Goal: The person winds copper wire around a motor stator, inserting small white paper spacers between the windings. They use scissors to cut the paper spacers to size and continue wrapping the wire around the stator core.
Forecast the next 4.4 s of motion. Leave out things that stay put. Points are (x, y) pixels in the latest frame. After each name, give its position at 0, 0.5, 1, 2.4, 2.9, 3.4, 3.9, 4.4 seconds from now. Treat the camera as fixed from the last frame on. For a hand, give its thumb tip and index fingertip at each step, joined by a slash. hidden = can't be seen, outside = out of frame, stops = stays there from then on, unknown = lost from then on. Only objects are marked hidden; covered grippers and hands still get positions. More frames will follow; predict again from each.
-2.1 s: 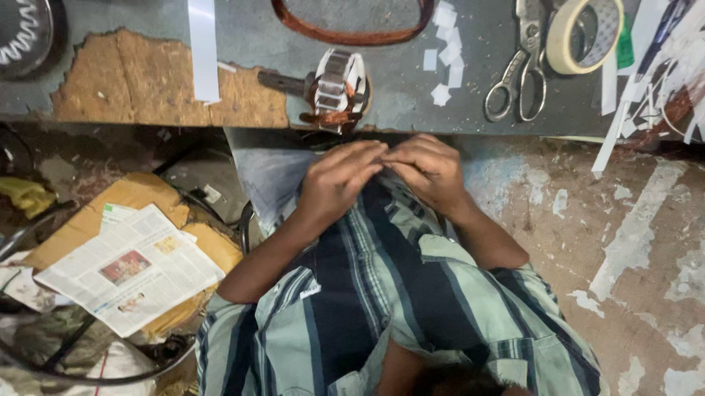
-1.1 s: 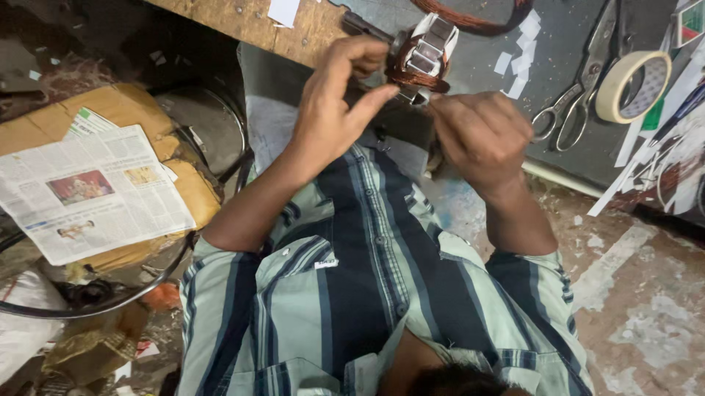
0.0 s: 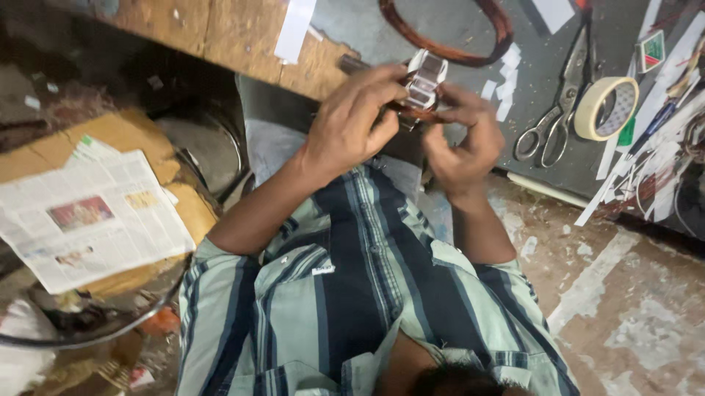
copper-wound motor stator with shaft: (422, 88) (424, 97) (422, 104) (421, 108) (415, 101) (421, 103) (419, 98) (419, 97)
left hand: (392, 109)/(395, 88) (399, 107)/(405, 68) (421, 101)/(447, 77) (417, 95)/(428, 76) (398, 89)/(399, 78) (407, 91)/(423, 75) (403, 83)/(401, 69) (404, 84)/(412, 59)
right hand: (434, 120)/(447, 112) (437, 118)/(451, 114) (442, 105)/(446, 97) (433, 110)/(442, 100) (431, 104)/(439, 95) (434, 98)/(441, 86) (433, 89)/(440, 79) (430, 94)/(439, 84)

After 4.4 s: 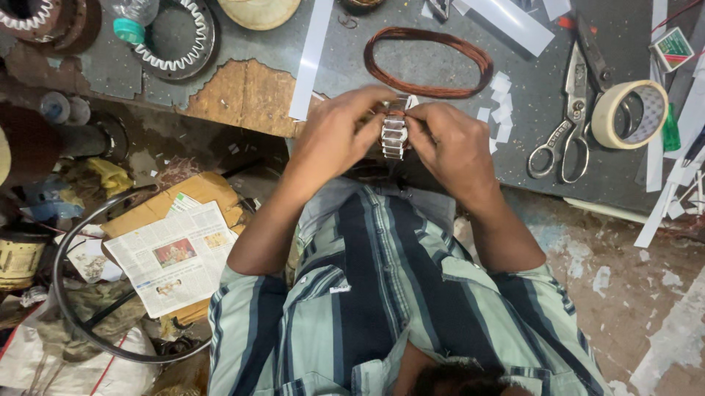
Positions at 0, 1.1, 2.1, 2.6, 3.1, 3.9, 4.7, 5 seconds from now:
left hand: (381, 118)/(386, 97) (385, 108)/(382, 98) (379, 118)/(383, 102) (383, 117)/(389, 102) (391, 110)/(380, 101) (379, 108)/(381, 92) (379, 147)/(390, 73) (385, 165)/(411, 94)
right hand: (408, 122)/(415, 113) (405, 114)/(414, 108) (405, 122)/(414, 116) (406, 116)/(414, 111) (403, 116)/(411, 110) (405, 111)/(415, 105) (398, 161)/(429, 103) (379, 159)/(424, 96)

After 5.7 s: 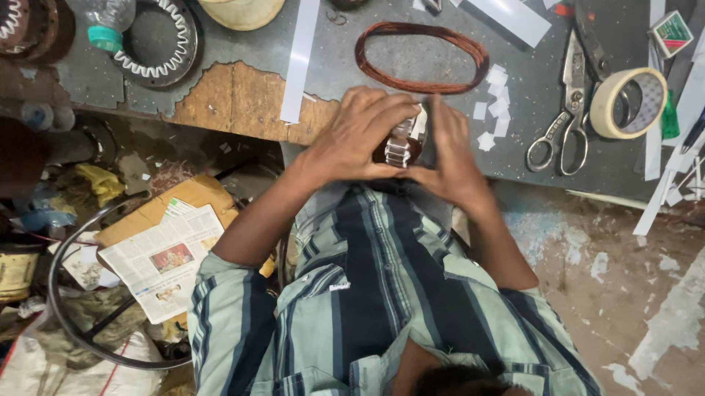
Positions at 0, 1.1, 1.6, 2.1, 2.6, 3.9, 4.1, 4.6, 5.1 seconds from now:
copper-wound motor stator with shaft: (402, 135) (402, 130) (401, 131) (404, 131) (403, 128) (405, 127) (405, 127) (405, 127) (404, 121)
small white paper spacer: hidden hidden hidden hidden hidden (437, 184) (431, 184) (417, 172) (425, 132)
left hand: (411, 174)/(417, 102) (388, 143)/(389, 131) (387, 142)/(385, 129) (387, 139)/(388, 128) (382, 145)/(393, 130) (423, 211)/(432, 192) (421, 187)/(425, 172) (410, 172)/(412, 162) (400, 145)/(396, 117)
right hand: (399, 174)/(435, 97) (424, 142)/(431, 138) (418, 146)/(426, 138) (420, 146)/(427, 140) (421, 145)/(423, 135) (449, 191)/(450, 182) (434, 191)/(437, 179) (422, 173)/(428, 166) (436, 135)/(438, 129)

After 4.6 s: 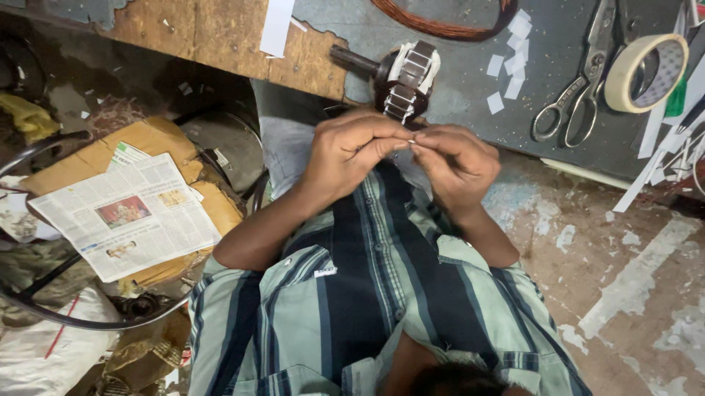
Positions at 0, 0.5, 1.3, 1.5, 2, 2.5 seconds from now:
copper-wound motor stator with shaft: (408, 80) (408, 77) (405, 78) (405, 77) (404, 74) (416, 67)
small white paper spacer: (411, 141) (425, 93) hidden hidden hidden hidden
left hand: (404, 141)/(407, 129) (394, 106)/(394, 71) (394, 105)/(392, 70) (394, 105)/(393, 70) (397, 106)/(395, 68) (401, 95)/(397, 63)
right hand: (415, 143)/(424, 135) (438, 98)/(441, 90) (419, 109)/(429, 93) (415, 107)/(424, 90) (406, 113)/(425, 89) (423, 110)/(442, 86)

